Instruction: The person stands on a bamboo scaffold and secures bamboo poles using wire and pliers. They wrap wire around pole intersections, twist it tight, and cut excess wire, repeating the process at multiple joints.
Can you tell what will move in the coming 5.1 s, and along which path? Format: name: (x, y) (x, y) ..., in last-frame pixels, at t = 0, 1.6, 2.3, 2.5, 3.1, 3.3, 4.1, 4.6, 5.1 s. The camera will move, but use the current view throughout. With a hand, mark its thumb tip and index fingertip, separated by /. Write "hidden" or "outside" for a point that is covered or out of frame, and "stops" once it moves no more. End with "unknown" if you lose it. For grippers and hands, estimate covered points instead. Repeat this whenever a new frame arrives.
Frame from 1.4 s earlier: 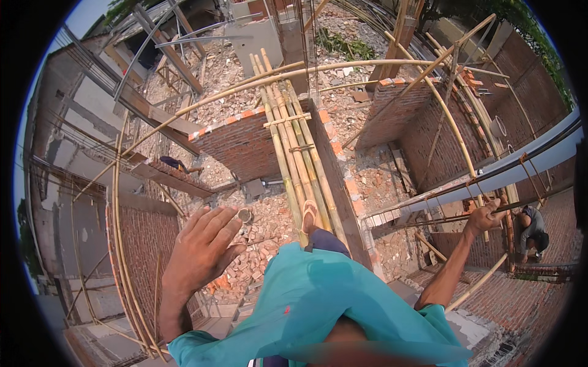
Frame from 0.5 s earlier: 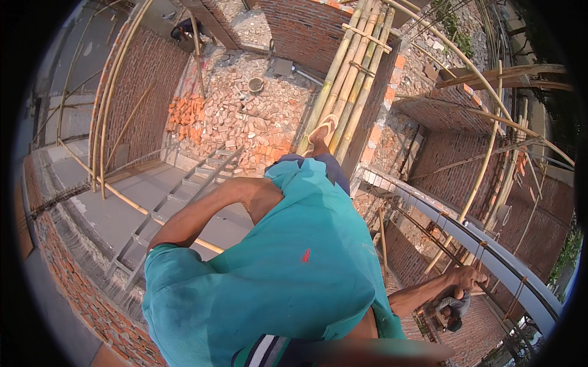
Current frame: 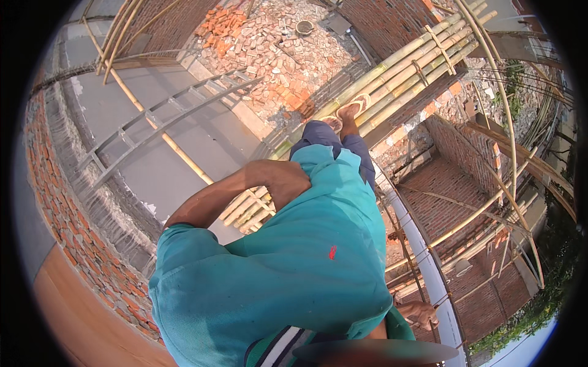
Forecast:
metal pincer pliers with orange grips: (420, 73) (420, 73) (420, 73) (420, 73) (420, 73) (420, 73) (420, 73) (450, 98) (450, 40)
left hand: (279, 217)/(294, 205) (411, 74)/(410, 72) (477, 35)/(470, 34) (464, 50)/(456, 47) (482, 57)/(477, 54) (476, 45)/(473, 41) (456, 20)/(455, 19) (453, 26)/(453, 23) (453, 21)/(452, 16)
right hand: (432, 250)/(431, 247) (408, 185)/(396, 180) (466, 101)/(461, 104) (469, 74)/(470, 78) (488, 72)/(484, 80) (466, 95)/(460, 96) (426, 77)/(429, 80) (454, 109)/(453, 108) (450, 59)/(452, 54)

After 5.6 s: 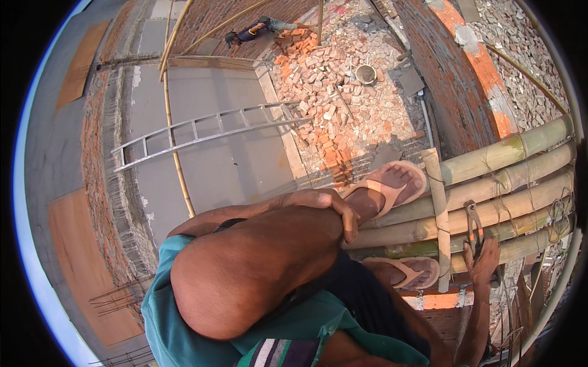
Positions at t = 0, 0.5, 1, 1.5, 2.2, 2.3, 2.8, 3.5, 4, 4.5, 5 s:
left hand: (320, 208)/(347, 241) (349, 211)/(341, 241) (391, 220)/(377, 236) (396, 231)/(386, 236) (399, 175)/(404, 175) (380, 104)/(380, 93) (338, 52)/(335, 54) (354, 138)/(352, 135) (353, 137)/(351, 131) (329, 104)/(309, 98) (361, 66)/(333, 46)

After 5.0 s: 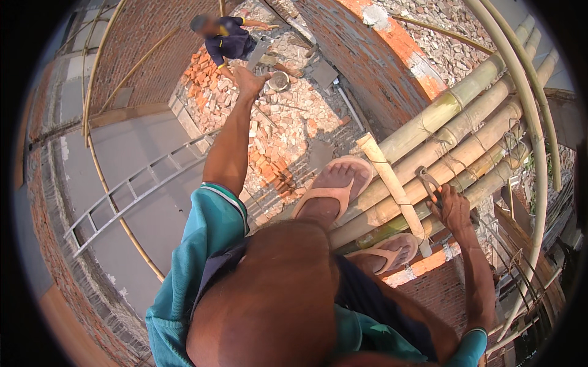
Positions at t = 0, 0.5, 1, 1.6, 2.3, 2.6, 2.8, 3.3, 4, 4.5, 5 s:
longer split bamboo strip: hidden hidden hidden hidden hidden hidden hidden hidden (430, 131) (471, 225) (470, 228)
shorter split bamboo strip: hidden hidden hidden hidden hidden hidden hidden (347, 125) (411, 123) (425, 132) (419, 185)
flat metal blade tool: hidden (307, 45) (334, 86) (411, 76) (383, 91) (390, 91) (390, 91) (390, 91) hidden hidden hidden
left hand: (273, 76)/(241, 63) (314, 57)/(303, 43) (344, 56)/(328, 34) (417, 84)/(404, 58) (389, 80)/(385, 68) (387, 81)/(381, 75) (347, 128)/(341, 124) (343, 123)/(341, 117) (429, 113)/(429, 111) (433, 132)/(435, 135) (416, 206)/(414, 186)
right hand: (431, 203)/(443, 192) (431, 203)/(443, 193) (430, 203)/(444, 194) (427, 202)/(442, 195) (468, 269)/(479, 269) (463, 311)/(466, 316) (455, 311)/(456, 315) (456, 302)/(460, 305) (441, 178)/(440, 165) (459, 248)/(459, 241) (459, 241)/(459, 232)

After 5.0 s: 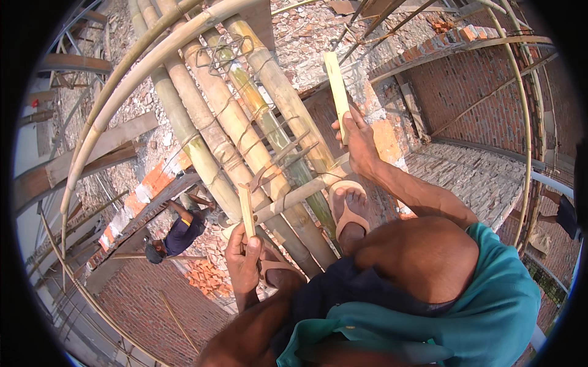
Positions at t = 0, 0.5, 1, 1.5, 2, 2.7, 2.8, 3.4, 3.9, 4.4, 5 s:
longer split bamboo strip: (338, 94) (353, 68) (343, 71) (326, 102) (228, 139) (218, 109) (223, 104) stops
shorter split bamboo strip: (247, 213) (280, 227) (232, 120) (224, 94) (234, 125) stops
length of thin tie wire: hidden hidden hidden hidden hidden hidden (272, 139) (267, 144) (251, 143) (264, 135) (269, 132)
left hand: (252, 236)/(249, 218) (289, 255)/(280, 235) (244, 139)/(230, 127) (220, 107)/(214, 93) (225, 125)/(227, 117) (235, 132)/(225, 119) (252, 137)/(246, 131) (263, 140)/(263, 140) (230, 127)/(229, 125) (245, 123)/(245, 118) (251, 127)/(253, 126)
right hand: (349, 116)/(341, 111) (347, 83)/(340, 79) (329, 72)/(325, 74) (307, 126)/(316, 111) (253, 166)/(249, 148) (295, 153)/(294, 149) (292, 152)/(291, 152) (279, 148)/(274, 155) (282, 160)/(276, 165) (283, 149)/(278, 155) (304, 130)/(285, 140)

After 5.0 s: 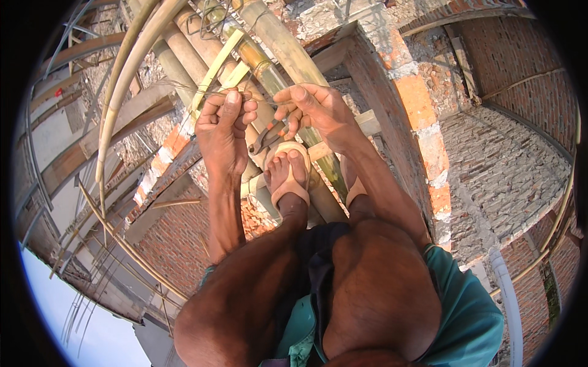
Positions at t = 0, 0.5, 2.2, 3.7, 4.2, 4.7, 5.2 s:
length of thin tie wire: (253, 98) (282, 103) (265, 126) (255, 114) (225, 110) (208, 117) (223, 109)
left hand: (231, 96)/(236, 93) (278, 118)/(272, 110) (239, 107)/(242, 101) (224, 100)/(222, 104) (191, 110)/(193, 113) (184, 117)/(188, 120) (190, 105)/(192, 109)
right hand: (290, 94)/(276, 104) (287, 91)/(291, 94) (275, 124)/(272, 129) (290, 95)/(286, 102) (290, 84)/(285, 77) (259, 44)/(249, 42) (247, 107)/(257, 114)

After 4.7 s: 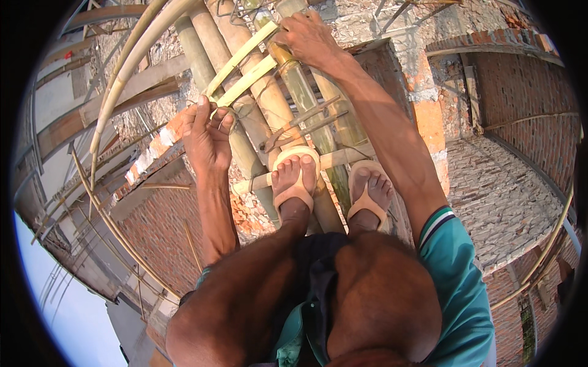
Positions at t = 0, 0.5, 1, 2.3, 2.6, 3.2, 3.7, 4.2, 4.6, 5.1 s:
length of thin tie wire: (225, 106) (246, 101) (265, 102) (276, 80) (280, 81) (284, 102) (288, 80) (289, 84) (284, 101) (286, 101)
left hand: (200, 101)/(203, 105) (210, 90)/(212, 94) (245, 82)/(240, 88) (284, 98)/(279, 97) (288, 99)/(281, 93) (272, 96)/(281, 89) (261, 93)/(272, 85) (259, 90)/(271, 78) (263, 93)/(268, 80) (268, 99)/(270, 87)
right hand: (289, 40)/(279, 36) (273, 104)/(279, 112) (278, 109)/(277, 116) (305, 82)/(307, 84) (305, 89)/(306, 92) (301, 103)/(297, 113) (314, 87)/(311, 86) (314, 95)/(299, 105) (306, 111)/(299, 127) (317, 110)/(304, 130)

